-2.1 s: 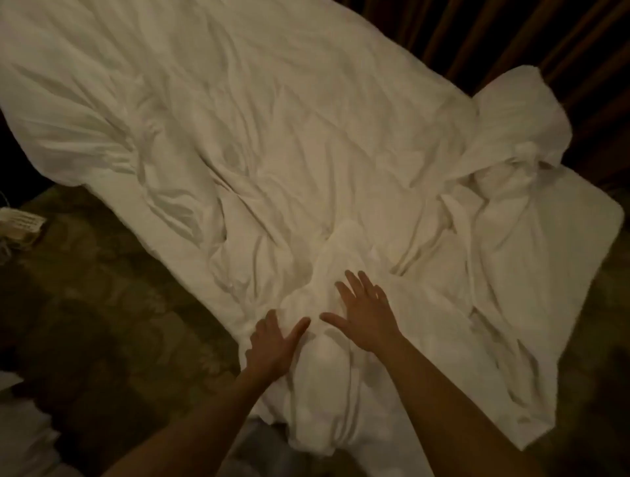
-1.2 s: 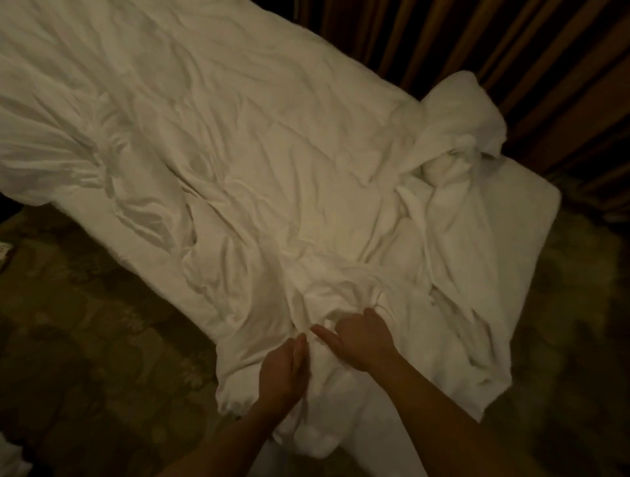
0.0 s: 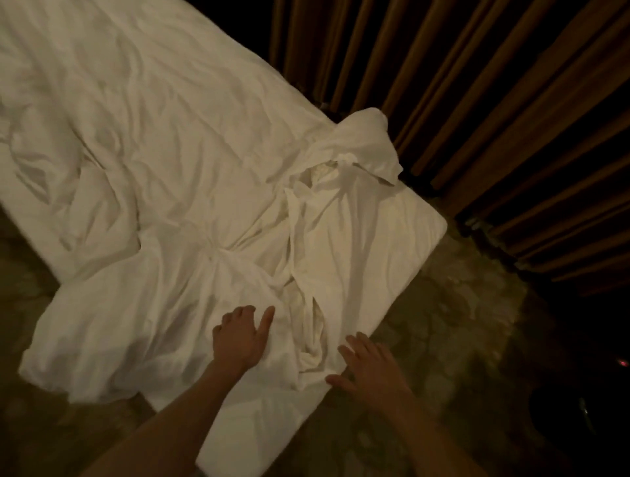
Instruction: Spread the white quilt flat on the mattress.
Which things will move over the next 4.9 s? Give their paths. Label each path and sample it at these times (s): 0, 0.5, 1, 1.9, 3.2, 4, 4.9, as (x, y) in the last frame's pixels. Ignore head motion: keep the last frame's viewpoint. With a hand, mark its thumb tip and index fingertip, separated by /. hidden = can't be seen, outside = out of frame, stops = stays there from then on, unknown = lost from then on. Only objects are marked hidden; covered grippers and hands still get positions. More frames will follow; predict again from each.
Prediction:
white quilt: (167, 172) (167, 172) (167, 172) (279, 129) (431, 149) (232, 181) (232, 181)
left hand: (270, 308)/(253, 311) (333, 264)/(301, 278) (329, 201)/(303, 226) (335, 193)/(339, 217) (503, 223)/(475, 249) (473, 277)/(434, 299) (303, 296)/(260, 307)
right hand: (331, 373)/(339, 338) (388, 272)/(374, 239) (357, 191)/(347, 170) (350, 176)/(342, 166) (533, 208)/(503, 204) (501, 260)/(446, 238) (310, 298)/(307, 268)

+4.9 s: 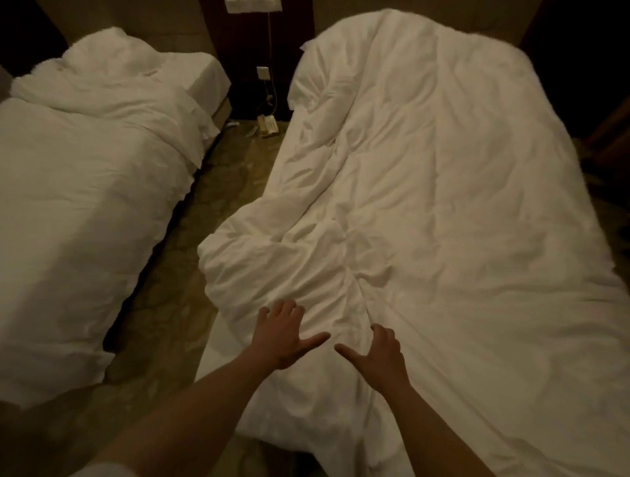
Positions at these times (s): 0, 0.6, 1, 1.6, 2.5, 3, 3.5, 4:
white quilt: (423, 216) (423, 216) (351, 193) (328, 210) (275, 244) (274, 195) (345, 233) (470, 307)
left hand: (325, 333)/(302, 309) (260, 241)/(245, 233) (234, 235)/(228, 255) (213, 273)/(211, 289) (174, 401)/(182, 373) (211, 340)/(218, 319) (415, 465)/(415, 395) outside/(533, 430)
right hand: (335, 344)/(372, 325) (264, 262)/(290, 229) (242, 258)/(275, 258) (198, 301)/(251, 320) (103, 457)/outside (133, 392)/(178, 446) outside outside

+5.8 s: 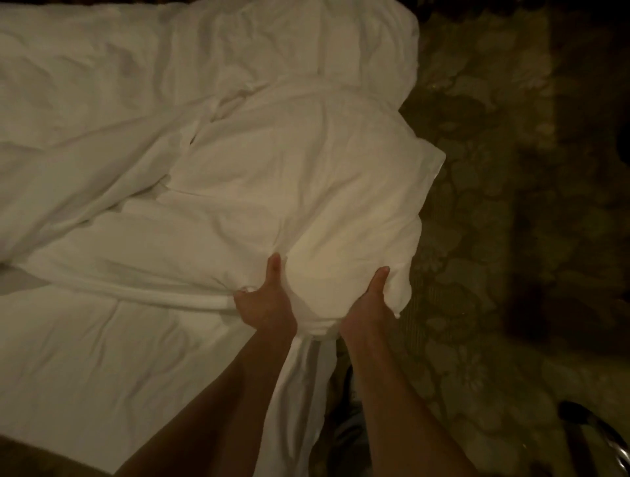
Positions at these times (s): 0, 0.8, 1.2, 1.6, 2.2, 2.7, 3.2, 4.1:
white quilt: (167, 148) (124, 170) (76, 163) (90, 158) (154, 172) (154, 172) outside outside
left hand: (272, 254)/(249, 287) (232, 313)/(213, 347) (244, 269)/(239, 235) (204, 271)/(190, 246) outside outside outside outside

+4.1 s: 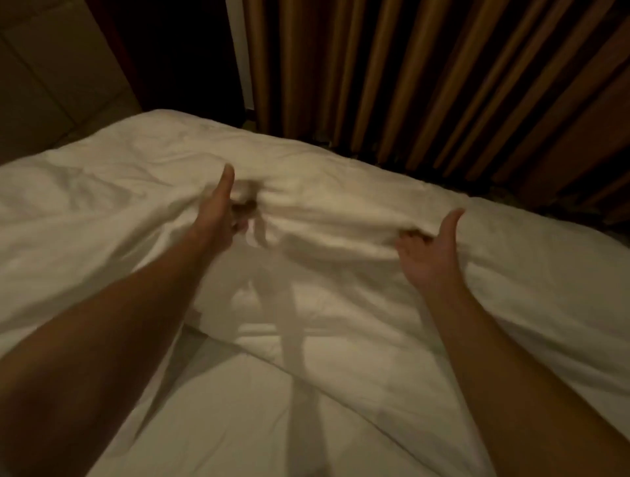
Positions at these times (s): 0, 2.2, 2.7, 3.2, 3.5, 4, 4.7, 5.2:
white quilt: (305, 246) hidden (306, 291) (306, 291) (221, 267) (180, 233) (215, 255) (181, 288)

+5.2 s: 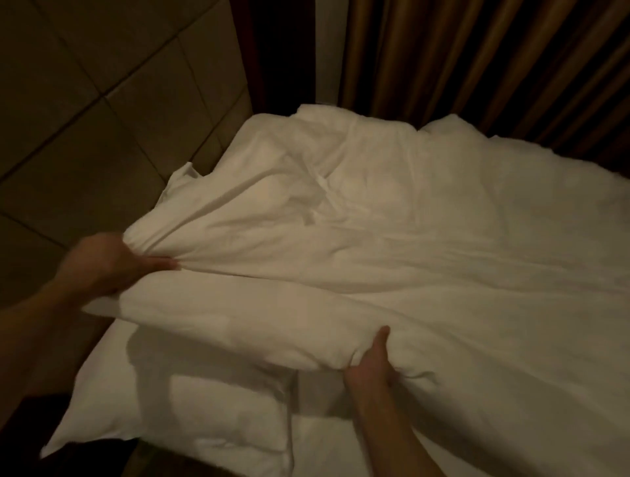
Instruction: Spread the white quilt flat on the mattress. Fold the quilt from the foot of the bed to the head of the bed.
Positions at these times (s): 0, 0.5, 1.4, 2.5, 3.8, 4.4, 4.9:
white quilt: (426, 287) (427, 340) (387, 253) (387, 253) hidden hidden outside

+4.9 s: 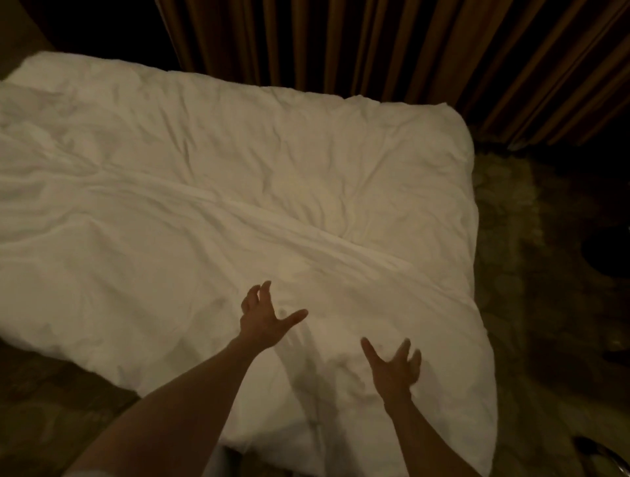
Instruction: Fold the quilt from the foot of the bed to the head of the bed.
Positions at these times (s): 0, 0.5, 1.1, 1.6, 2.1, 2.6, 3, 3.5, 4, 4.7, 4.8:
white quilt: (226, 236) (226, 236) (226, 236) (344, 159) (352, 159) (325, 188) (283, 200) (215, 270) (234, 250) (261, 284) (259, 291)
left hand: (307, 308)/(266, 283) (309, 182)/(294, 164) (352, 138)/(339, 123) (352, 131)/(331, 127) (351, 136)/(331, 139) (336, 162)/(312, 166) (314, 143)/(282, 151) (259, 352)/(236, 343) (339, 246)/(314, 223) (339, 290)/(304, 298) (341, 295)/(304, 308)
right hand: (360, 339)/(406, 344) (342, 193)/(375, 182) (377, 146)/(393, 136) (386, 139)/(403, 145) (383, 155)/(395, 167) (373, 180)/(387, 195) (379, 154)/(402, 168) (341, 356)/(361, 388) (367, 264)/(387, 236) (387, 277)/(414, 291) (402, 288)/(430, 302)

